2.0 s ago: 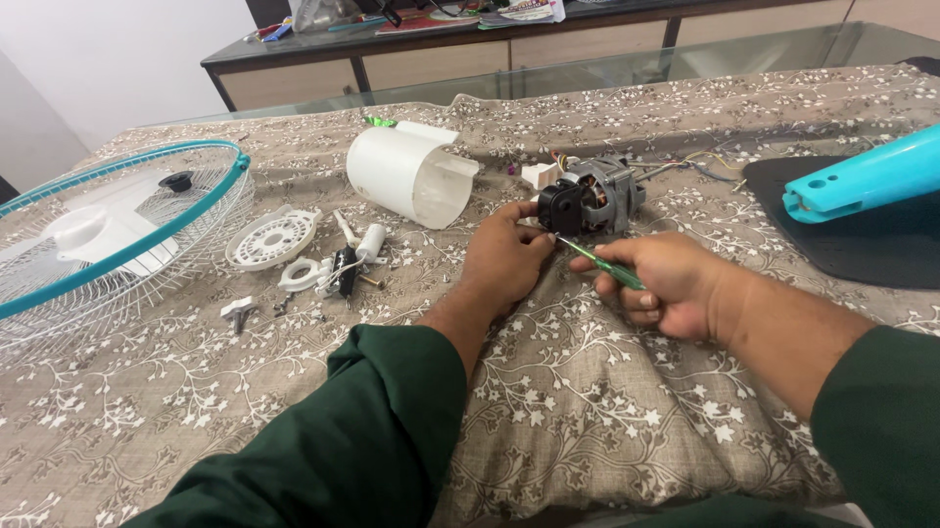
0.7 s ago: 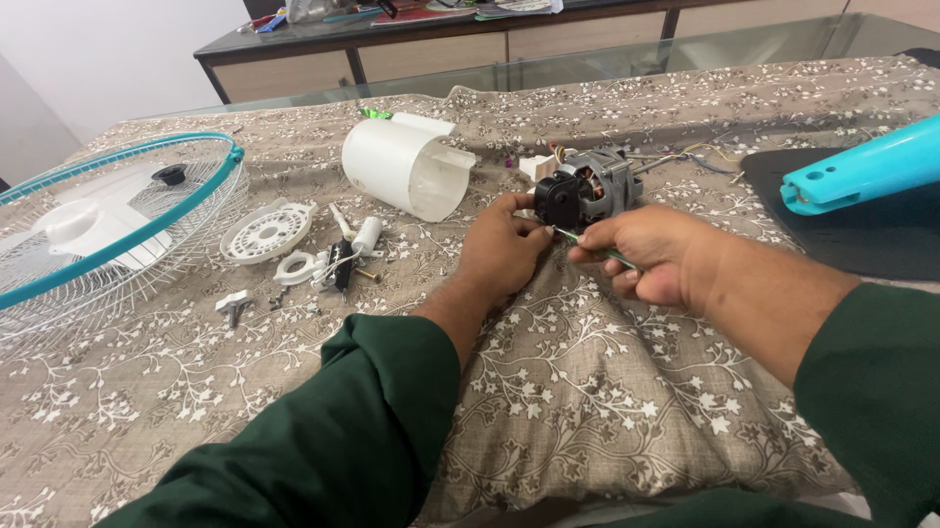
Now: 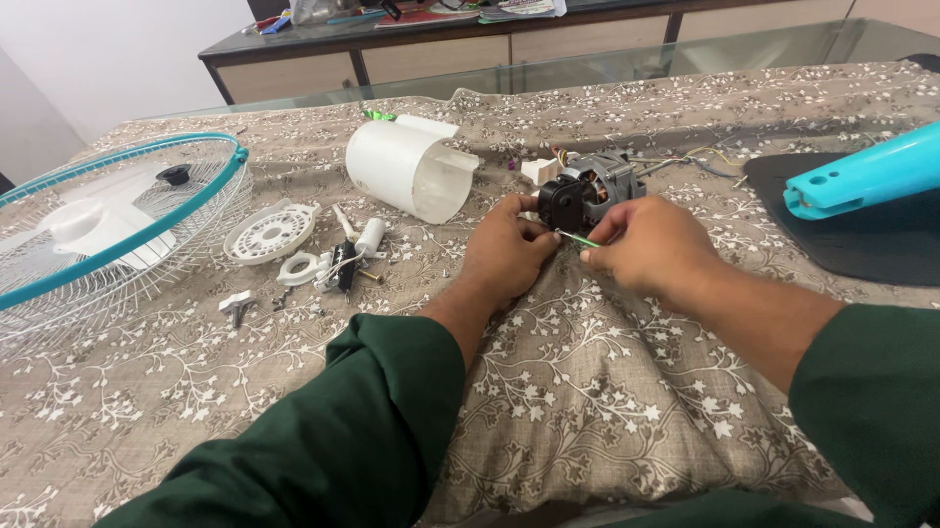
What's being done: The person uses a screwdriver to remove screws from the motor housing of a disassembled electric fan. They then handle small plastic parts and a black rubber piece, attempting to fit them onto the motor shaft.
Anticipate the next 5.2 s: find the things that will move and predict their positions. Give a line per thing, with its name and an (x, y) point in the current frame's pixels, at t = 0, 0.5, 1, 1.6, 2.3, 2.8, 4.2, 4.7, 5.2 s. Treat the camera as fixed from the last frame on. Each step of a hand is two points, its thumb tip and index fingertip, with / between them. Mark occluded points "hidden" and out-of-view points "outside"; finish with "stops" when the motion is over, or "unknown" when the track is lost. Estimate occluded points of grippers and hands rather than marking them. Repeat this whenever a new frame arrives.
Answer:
green-handled screwdriver: (590, 243) (607, 257) (591, 241) (592, 246) (566, 245) (450, 299) (416, 306) (415, 308) (432, 303)
black switch with wired white capacitor: (348, 258) (348, 258) (348, 258) (348, 258) (348, 258) (348, 258) (288, 257) (168, 312) (174, 320)
left hand: (556, 241)/(537, 207) (548, 235)/(537, 206) (549, 237)/(536, 208) (551, 237)/(538, 208) (533, 242)/(523, 206) (325, 321)/(313, 306) (252, 279)/(238, 276) (145, 333)/(119, 339) (170, 324)/(137, 320)
right hand: (585, 258)/(595, 253) (600, 237)/(593, 248) (594, 256)/(601, 247) (587, 234)/(587, 263) (565, 255)/(579, 253) (441, 315)/(437, 297) (405, 319)/(417, 305) (401, 321)/(412, 306) (455, 276)/(452, 249)

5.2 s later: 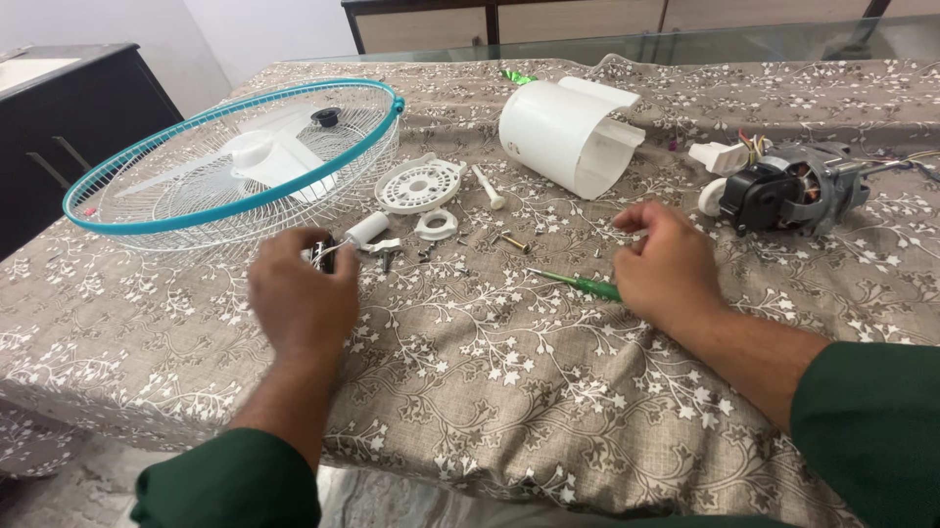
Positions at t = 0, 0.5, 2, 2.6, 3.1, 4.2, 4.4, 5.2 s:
white tissue: hidden hidden outside outside outside (445, 277) (129, 260) (277, 288)
left hand: (348, 250)/(322, 241) (600, 248)/(590, 228) (868, 242)/(849, 221) outside outside (364, 227)/(361, 217) (119, 261)/(100, 246) (316, 225)/(307, 216)
right hand: (620, 252)/(621, 223) (622, 236)/(622, 222) (926, 228)/(934, 225) outside outside (750, 186)/(745, 207) (692, 220)/(697, 225) (709, 262)/(723, 261)

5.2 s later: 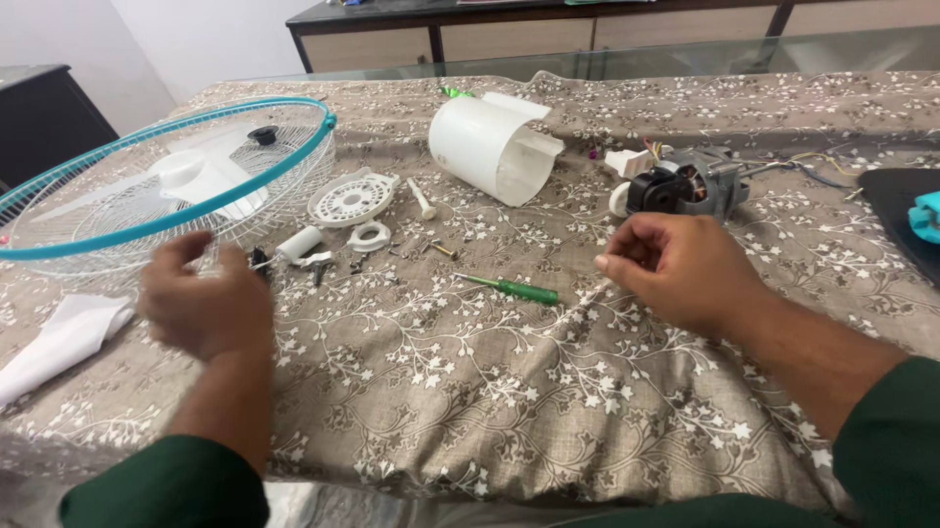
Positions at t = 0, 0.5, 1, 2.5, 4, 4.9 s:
green-handled screwdriver: (511, 287) (511, 287) (581, 224) (682, 272) (666, 264) (670, 260)
left hand: (227, 250)/(217, 240) (538, 286)/(543, 259) (595, 242)/(598, 232) (631, 218)/(647, 232) stops
right hand: (602, 266)/(618, 263) (727, 229)/(745, 230) (691, 258)/(709, 244) (696, 262)/(678, 265) (691, 258)/(667, 270) (688, 245)/(664, 259)

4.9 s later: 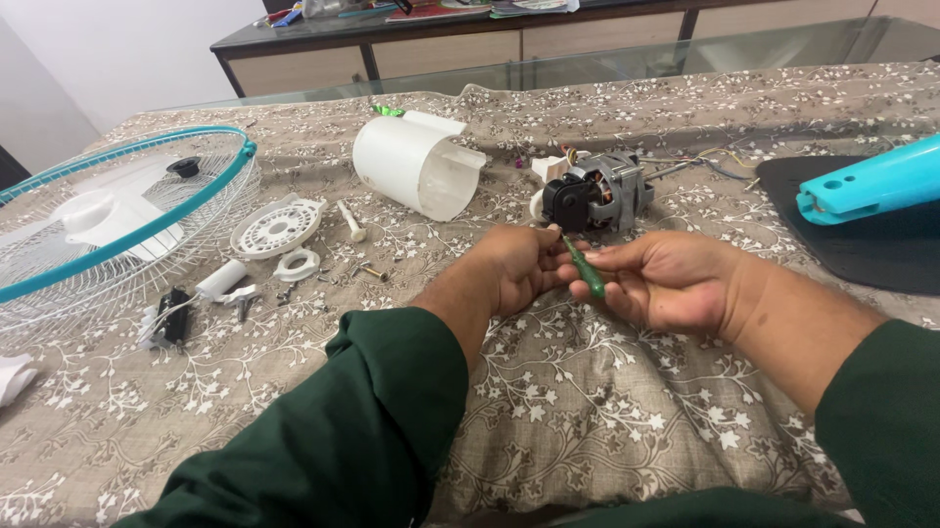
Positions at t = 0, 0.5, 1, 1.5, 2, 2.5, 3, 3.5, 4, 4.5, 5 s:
green-handled screwdriver: (583, 267) (593, 267) (601, 256) (591, 267) (601, 270) (648, 220) (625, 243) (614, 256) (609, 264) (612, 273) (611, 276)
black gearbox cover: (566, 204) (566, 204) (566, 204) (566, 204) (566, 204) (596, 230) (591, 249) (590, 253) stops
left hand: (553, 228)/(569, 246) (549, 227)/(569, 244) (549, 227)/(569, 247) (546, 231)/(567, 244) (547, 224)/(570, 241) (557, 232)/(569, 244) (570, 243)/(573, 247) (570, 240)/(576, 250) (558, 239)/(571, 250) (568, 238)/(572, 251) (554, 238)/(564, 268)
right hand: (596, 252)/(578, 267) (574, 265)/(580, 261) (587, 227)/(578, 252) (576, 246)/(580, 262) (576, 250)/(582, 260) (608, 254)/(626, 221) (604, 274)/(617, 256) (601, 273)/(621, 260) (597, 278)/(609, 258) (598, 285)/(607, 259) (601, 289)/(618, 264)

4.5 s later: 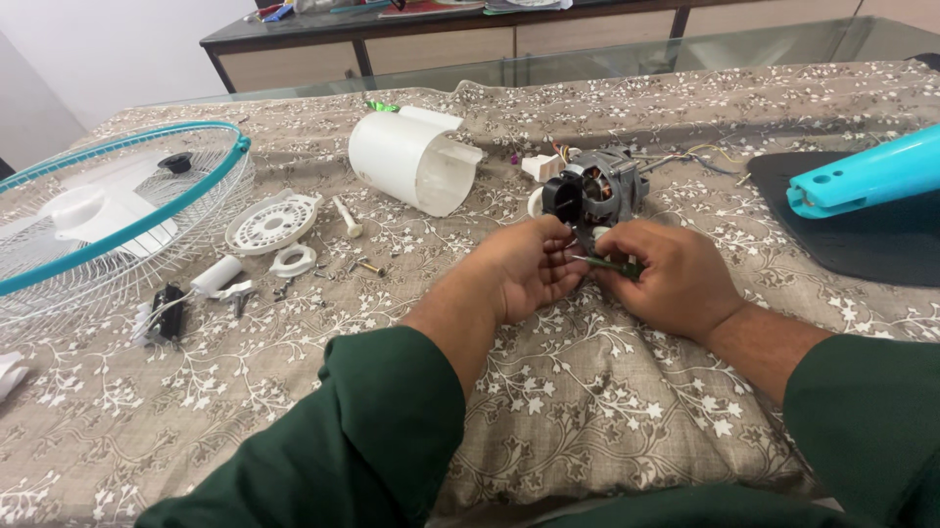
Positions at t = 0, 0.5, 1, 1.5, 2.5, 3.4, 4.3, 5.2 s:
green-handled screwdriver: (609, 264) (608, 267) (615, 257) (627, 243) (619, 241) (609, 245) (703, 249) (677, 231)
black gearbox cover: (591, 251) (592, 249) (593, 246) (594, 252) (517, 263) (518, 266) (510, 265) (510, 265)
small white plastic gear: (601, 233) (601, 233) hidden hidden (606, 243) (607, 256) (675, 216) (632, 245)
left hand: (566, 230)/(570, 244) (553, 230)/(563, 260) (348, 258)/(340, 259) (362, 273)/(332, 252) (498, 268)/(508, 241) (499, 270)/(505, 253) (607, 278)/(613, 254) (591, 251)/(617, 253)
right hand: (596, 275)/(605, 250) (599, 279)/(616, 255) (603, 270)/(622, 251) (614, 260)/(618, 246) (601, 262)/(617, 246) (592, 273)/(611, 249) (699, 204)/(673, 216) (653, 246)/(638, 242)

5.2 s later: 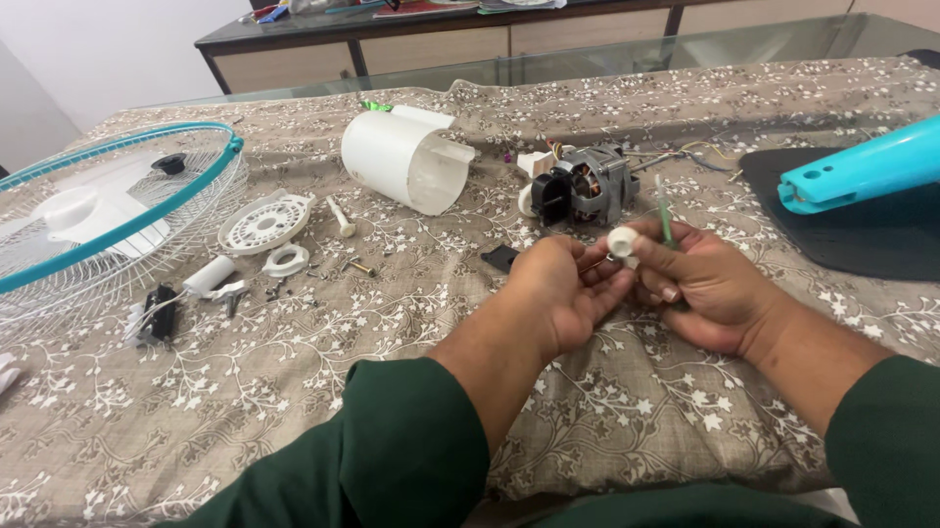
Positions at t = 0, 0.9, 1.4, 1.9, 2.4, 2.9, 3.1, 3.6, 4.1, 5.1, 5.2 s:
green-handled screwdriver: (667, 227) (669, 244) (666, 247) (666, 244) (664, 242) (611, 224) (541, 259) (492, 265) (487, 288) (479, 299) (479, 299)
black gearbox cover: (501, 258) (501, 258) (501, 258) (501, 258) (501, 258) (501, 258) (501, 258) (497, 270) (461, 276) (438, 273) (430, 275)
small white plastic gear: (623, 242) (547, 279) (499, 277) (453, 275) (409, 274) (409, 274) (409, 274) (409, 274) (409, 274) (406, 254) (394, 259)
left hand: (582, 248)/(609, 251) (544, 250)/(562, 247) (404, 263)/(415, 234) (428, 268)/(405, 223) (386, 263)/(372, 245) (385, 282)/(387, 269) (379, 275)/(375, 252) (349, 309)/(316, 265) (339, 312)/(301, 274) (384, 246)/(405, 255) (375, 252)/(391, 252)
right hand: (643, 243)/(628, 239) (638, 265)/(625, 236) (641, 257)/(624, 238) (643, 254)/(623, 236) (644, 252)/(624, 235) (590, 250)/(584, 250) (520, 289)/(528, 278) (478, 288)/(496, 257) (475, 303)/(471, 269) (506, 312)/(468, 265) (510, 313)/(465, 266)

